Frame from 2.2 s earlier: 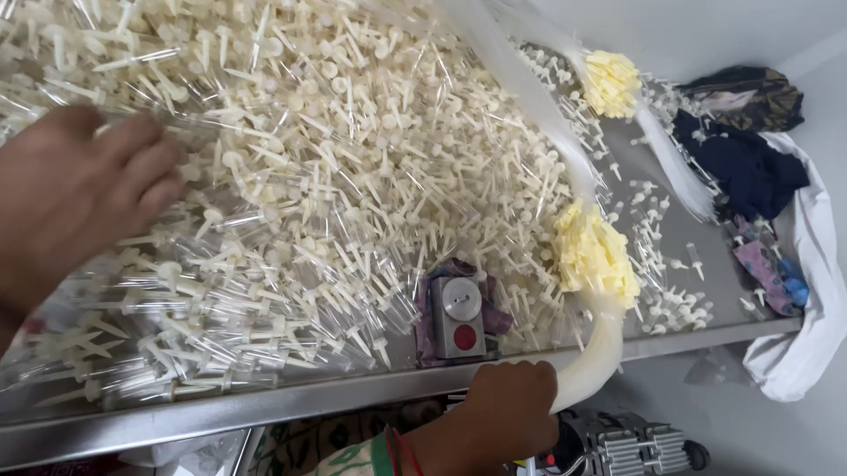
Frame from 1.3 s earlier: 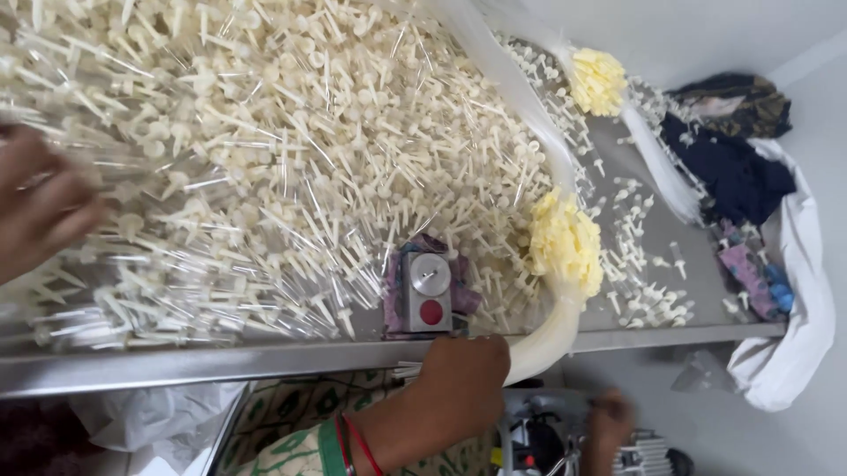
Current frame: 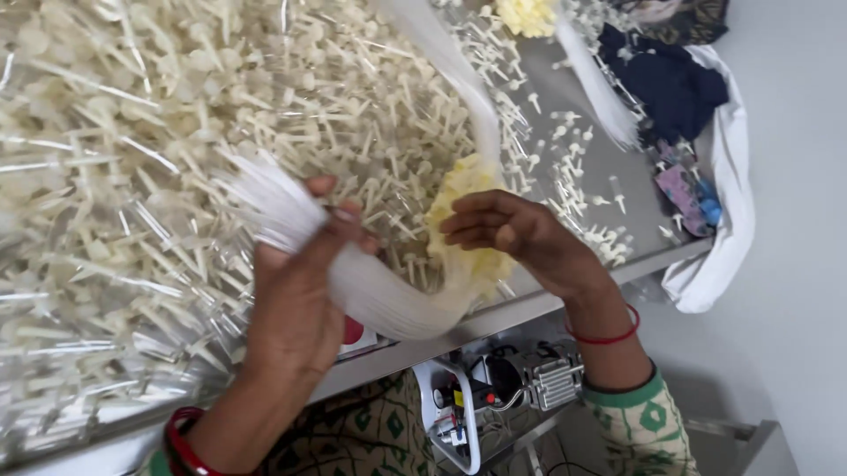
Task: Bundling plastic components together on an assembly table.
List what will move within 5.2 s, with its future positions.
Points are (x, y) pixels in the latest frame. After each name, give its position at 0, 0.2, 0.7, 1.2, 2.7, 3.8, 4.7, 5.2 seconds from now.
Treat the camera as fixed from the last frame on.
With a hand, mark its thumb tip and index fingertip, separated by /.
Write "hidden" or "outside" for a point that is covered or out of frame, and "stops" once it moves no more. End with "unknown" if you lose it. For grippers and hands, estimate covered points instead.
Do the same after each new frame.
bundle of clear tubes with yellow clamps: (470, 222) (458, 211) (474, 235) (492, 235) (493, 238) (472, 248) (468, 243) (480, 246)
left hand: (356, 224)/(334, 188) (326, 216)/(303, 183) (386, 371)/(364, 333) (467, 473)/(446, 437) (424, 344)/(424, 281) (347, 351)/(357, 333) (367, 395)/(374, 373) (285, 323)/(285, 296)
right hand: (500, 241)/(453, 214) (471, 303)/(464, 257) (533, 286)/(524, 277) (549, 336)/(547, 328) (426, 432)/(426, 401) (394, 361)/(403, 333) (406, 387)/(412, 356) (383, 367)/(383, 341)

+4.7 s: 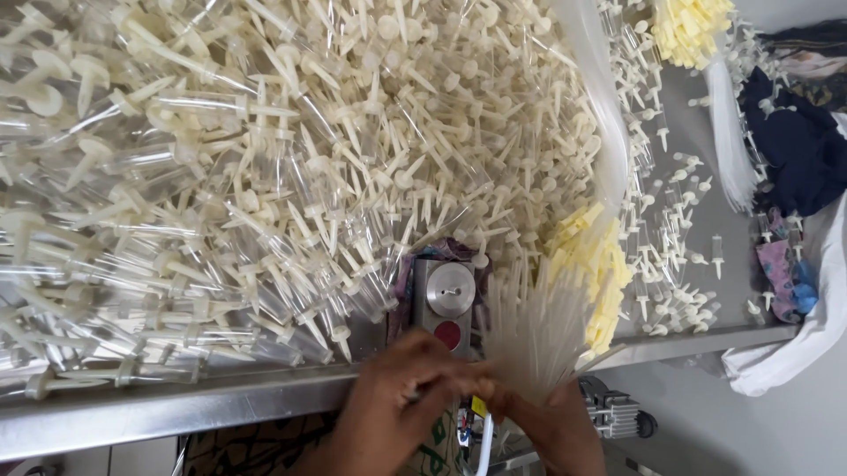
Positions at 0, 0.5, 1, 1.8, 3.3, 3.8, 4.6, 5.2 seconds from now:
clear drip chamber with white spike: hidden (418, 283) (456, 380) hidden hidden hidden hidden hidden
clear drip chamber with white spike: hidden hidden hidden hidden (370, 308) (406, 338) hidden hidden
left hand: (463, 391)/(479, 374) (414, 301)/(417, 274) (451, 380)/(470, 370) (360, 349)/(388, 305) (369, 329)/(368, 288) (406, 356)/(418, 321) (459, 408)/(465, 398) (433, 354)/(448, 330)
right hand: (488, 391)/(493, 362) (470, 366)/(471, 338) (489, 385)/(492, 372) (467, 372)/(464, 338) (476, 367)/(480, 360) (473, 374)/(476, 350) (474, 412)/(478, 390) (483, 369)/(487, 360)

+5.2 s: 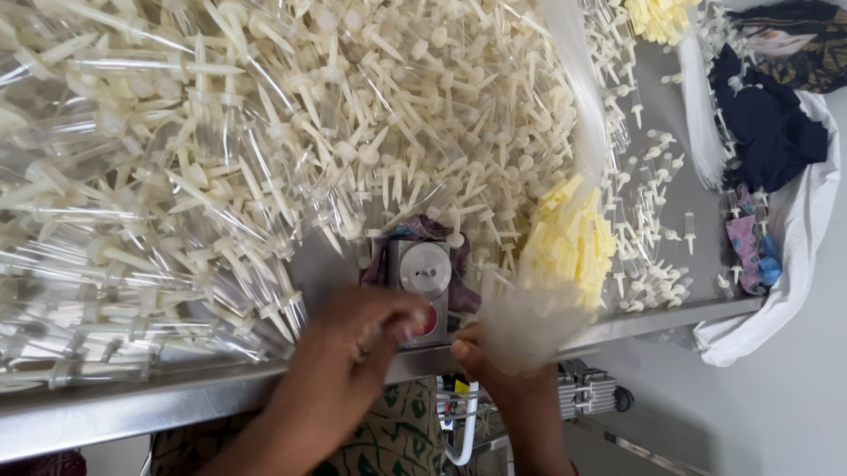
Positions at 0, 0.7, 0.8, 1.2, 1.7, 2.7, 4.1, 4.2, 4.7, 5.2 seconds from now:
clear drip chamber with white spike: hidden hidden hidden hidden (362, 309) (430, 361) (420, 375) hidden hidden hidden
clear drip chamber with white spike: hidden hidden hidden hidden hidden hidden hidden hidden (353, 237) (436, 352)
left hand: (406, 333)/(421, 309) (419, 394)/(427, 376) (422, 378)/(426, 376) (426, 373)/(430, 364) (358, 324)/(366, 301) (422, 359)/(445, 346) (416, 382)/(431, 353) (423, 387)/(426, 381) (337, 293)/(351, 263) (424, 355)/(449, 342)
right hand: (459, 347)/(463, 338) (439, 389)/(441, 371) (437, 393)/(440, 372) (442, 379)/(446, 362) (434, 348)/(446, 323) (462, 365)/(469, 352) (453, 368)/(453, 357) (438, 398)/(442, 374) (446, 345)/(448, 326) (463, 355)/(464, 348)

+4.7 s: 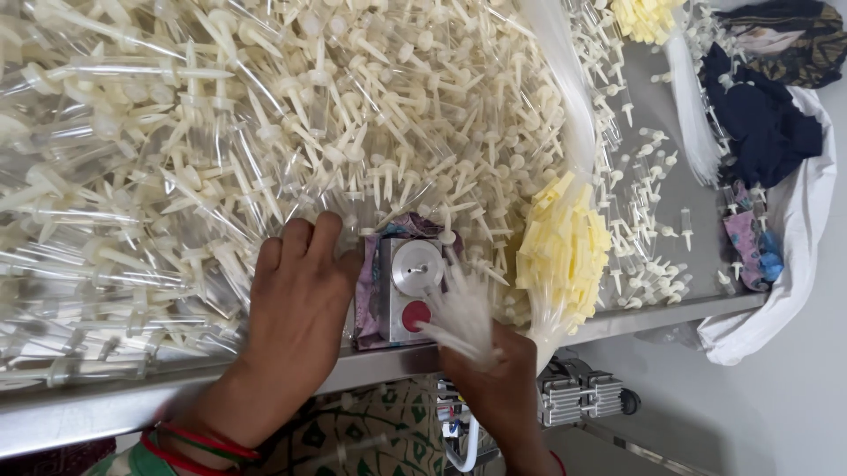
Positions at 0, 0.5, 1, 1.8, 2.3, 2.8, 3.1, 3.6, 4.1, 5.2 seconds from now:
bundle of clear tubes with yellow clamps: (562, 249) (550, 230) (550, 241) (557, 247) (529, 233) (555, 239) (555, 241) (562, 238) (553, 227) (566, 239)
clear drip chamber with white spike: (347, 238) (430, 347) hidden hidden hidden hidden hidden hidden hidden hidden
clear drip chamber with white spike: hidden hidden hidden hidden hidden hidden hidden (350, 283) (424, 340) hidden
left hand: (332, 293)/(345, 263) (418, 350)/(443, 337) (414, 359)/(422, 358) (301, 262)/(307, 217) outside (112, 130)/(115, 122) (273, 214)/(307, 188) (354, 306)/(354, 265) (415, 357)/(435, 323) (330, 328)/(349, 297)
right hand: (441, 342)/(444, 324) (458, 351)/(460, 345) (437, 374)/(439, 360) (443, 334)/(448, 323) (429, 335)/(435, 328) (450, 333)/(451, 323) (435, 336)/(434, 326) (437, 333)/(442, 312) (451, 339)/(450, 331) (441, 334)/(448, 316)

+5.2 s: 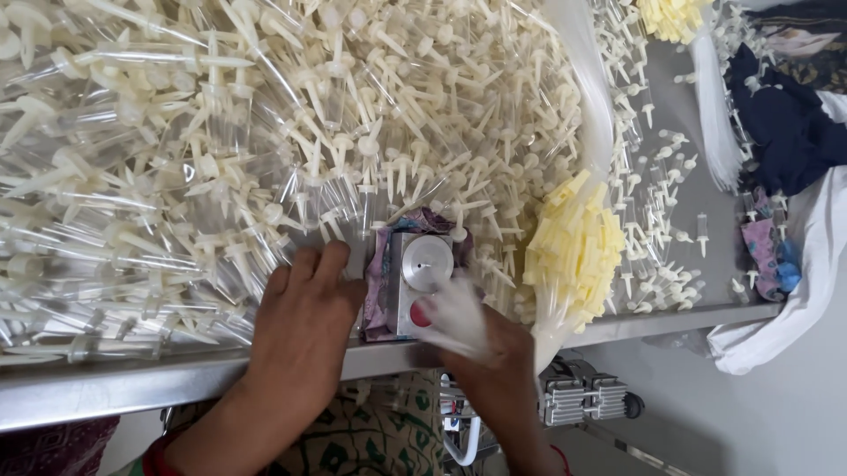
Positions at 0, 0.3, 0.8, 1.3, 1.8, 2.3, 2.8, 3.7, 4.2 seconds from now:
clear drip chamber with white spike: hidden (423, 339) (434, 356) (433, 361) hidden hidden hidden hidden hidden
left hand: (325, 326)/(346, 296) (417, 348)/(436, 321) (430, 371)/(448, 346) (429, 370)/(447, 347) (429, 381)/(435, 358) (301, 332)/(318, 290) (403, 318)/(419, 301) (426, 375)/(435, 373) (424, 354)/(442, 321)
right hand: (439, 337)/(447, 319) (462, 347)/(465, 336) (463, 358)/(462, 349) (464, 360)/(465, 352) (454, 375)/(458, 357) (457, 348)/(454, 332) (465, 343)/(470, 331) (449, 375)/(455, 360) (468, 344)/(469, 333)

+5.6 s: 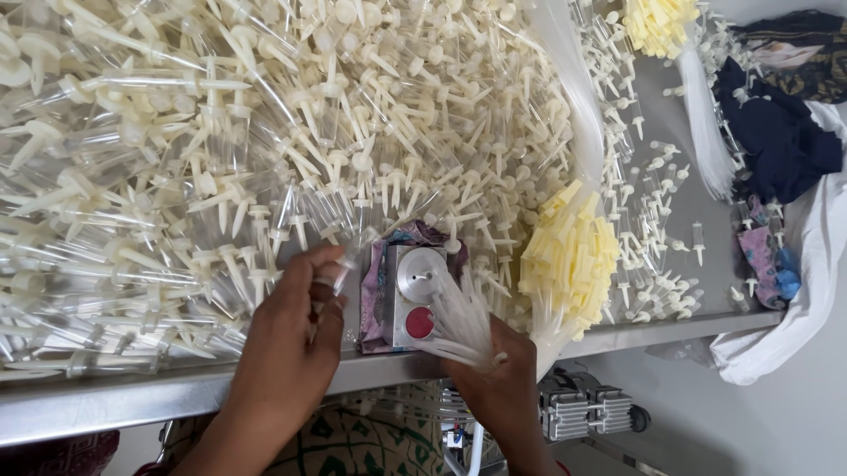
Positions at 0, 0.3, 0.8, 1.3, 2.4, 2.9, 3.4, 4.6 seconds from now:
clear drip chamber with white spike: (337, 278) (401, 335) (416, 366) hidden hidden hidden hidden hidden
left hand: (334, 302)/(330, 257) (397, 346)/(411, 327) (419, 373)/(426, 349) (372, 301)/(368, 285) (436, 380)/(442, 376) (298, 323)/(320, 293) (405, 384)/(438, 348) (441, 382)/(442, 355)
right hand: (442, 348)/(445, 318) (453, 347)/(460, 332) (447, 368)/(451, 356) (449, 353)/(455, 342) (431, 397)/(445, 345) (433, 345)/(443, 320) (457, 363)/(459, 357) (439, 392)/(462, 331)

